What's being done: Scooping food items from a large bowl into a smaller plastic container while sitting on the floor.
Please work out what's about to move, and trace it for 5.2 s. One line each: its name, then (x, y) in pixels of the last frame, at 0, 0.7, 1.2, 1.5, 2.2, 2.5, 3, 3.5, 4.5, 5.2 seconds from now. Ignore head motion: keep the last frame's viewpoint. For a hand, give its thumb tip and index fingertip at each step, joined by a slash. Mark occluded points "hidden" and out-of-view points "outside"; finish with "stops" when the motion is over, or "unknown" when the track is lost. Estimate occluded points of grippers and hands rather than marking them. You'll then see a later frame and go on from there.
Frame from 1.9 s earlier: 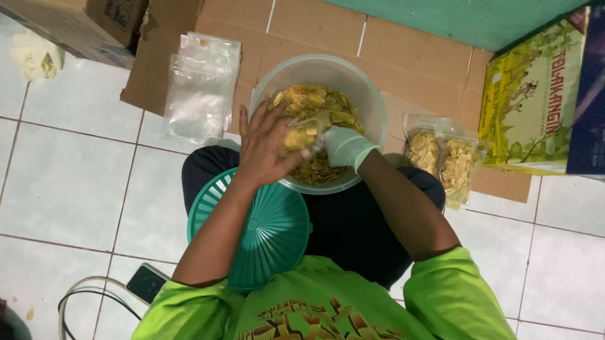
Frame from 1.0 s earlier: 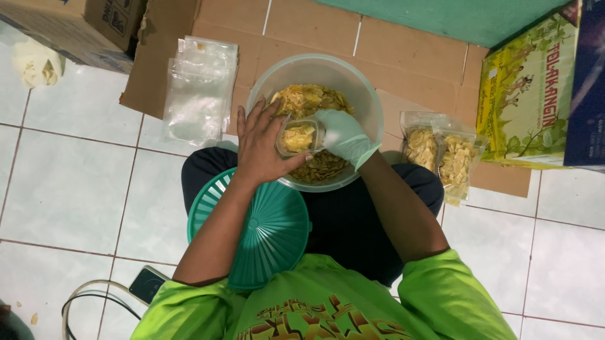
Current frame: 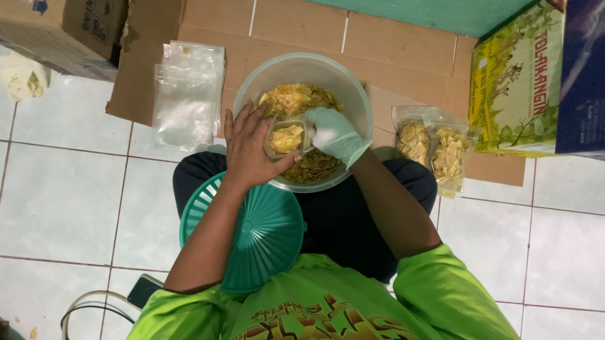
right hand: (313, 133)/(309, 128) (315, 113)/(305, 104) (321, 111)/(310, 102) (304, 129)/(293, 118) (314, 149)/(320, 144) (310, 133)/(307, 131) (309, 127)/(300, 103) (317, 138)/(307, 124) (313, 151)/(311, 145) (297, 146)/(303, 132)

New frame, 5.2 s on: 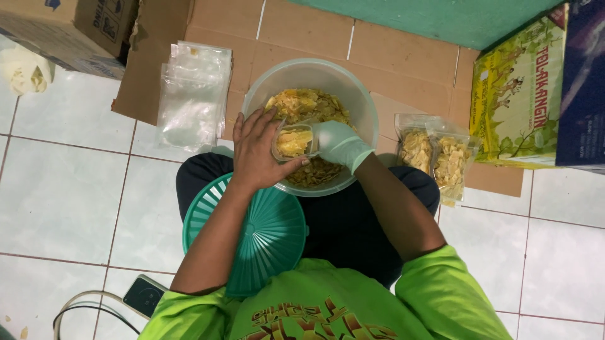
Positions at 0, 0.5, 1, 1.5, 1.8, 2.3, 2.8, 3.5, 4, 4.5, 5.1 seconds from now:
right hand: (304, 150)/(309, 136) (331, 121)/(325, 112) (325, 123)/(317, 112) (319, 164)/(329, 163) (314, 157)/(321, 154) (307, 153)/(314, 160) (315, 140)/(313, 129) (310, 135)/(299, 126) (296, 138)/(296, 137) (300, 146)/(300, 144) (310, 134)/(305, 135)

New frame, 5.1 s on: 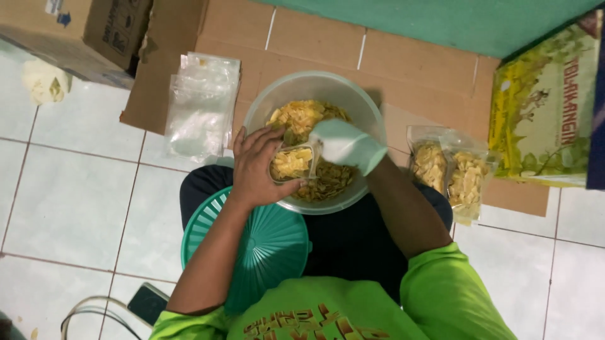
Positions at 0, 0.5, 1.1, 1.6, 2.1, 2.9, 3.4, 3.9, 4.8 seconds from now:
right hand: (316, 144)/(312, 145) (319, 148)/(302, 144) (321, 148)/(311, 133) (323, 182)/(322, 174) (323, 180)/(326, 178) (323, 142)/(323, 135) (326, 134)/(317, 128) (310, 184)/(306, 160) (334, 182)/(335, 180)

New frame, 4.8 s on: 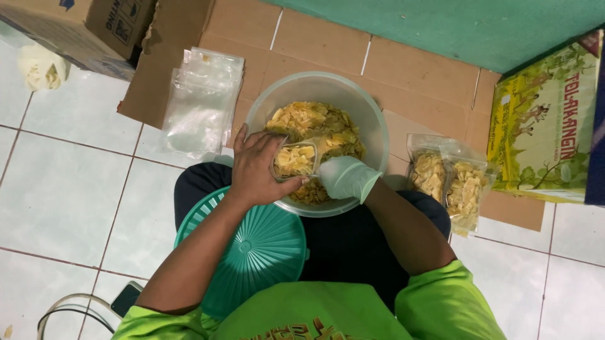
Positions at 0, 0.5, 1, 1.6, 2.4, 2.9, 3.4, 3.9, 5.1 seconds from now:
left hand: (304, 178)/(288, 140) (304, 178)/(288, 143) (308, 174)/(290, 145) (302, 170)/(290, 155) (301, 172)/(288, 150) (302, 177)/(283, 143) stops
right hand: (334, 186)/(334, 184) (328, 143)/(323, 134) (313, 155)/(303, 148) (326, 181)/(320, 159) (321, 164)/(320, 164) (313, 155)/(309, 143) (329, 138)/(316, 125) (341, 189)/(340, 182) (310, 154)/(311, 139)

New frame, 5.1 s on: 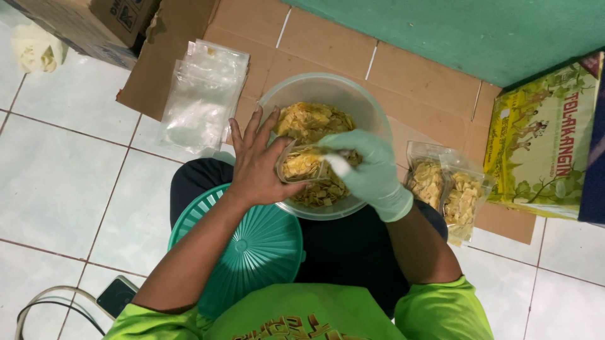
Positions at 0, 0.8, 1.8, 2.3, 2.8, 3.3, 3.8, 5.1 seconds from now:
right hand: (322, 155)/(324, 140) (318, 185)/(325, 173) (325, 189)/(324, 181) (348, 150)/(343, 141) (338, 144)/(327, 132) (314, 192)/(321, 186) (318, 193)/(321, 189) (319, 177)/(314, 155)

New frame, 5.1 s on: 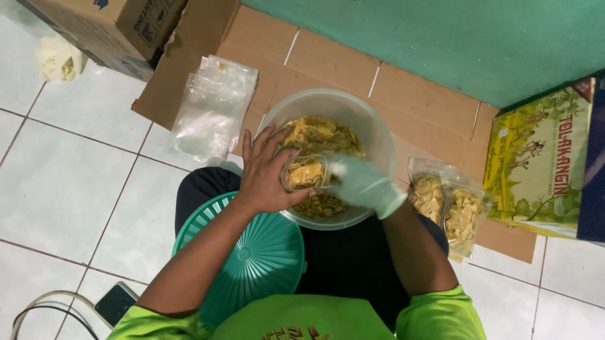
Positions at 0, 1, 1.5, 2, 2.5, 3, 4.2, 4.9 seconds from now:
left hand: (311, 189)/(297, 155) (313, 189)/(302, 154) (311, 193)/(302, 147) (317, 192)/(301, 156) (318, 187)/(299, 153) stops
right hand: (322, 187)/(317, 165) (353, 156)/(339, 145) (348, 155)/(339, 138) (327, 186)/(328, 180) (326, 174)/(328, 171) (355, 161)/(347, 151) (336, 189)/(338, 185) (342, 165)/(339, 152)

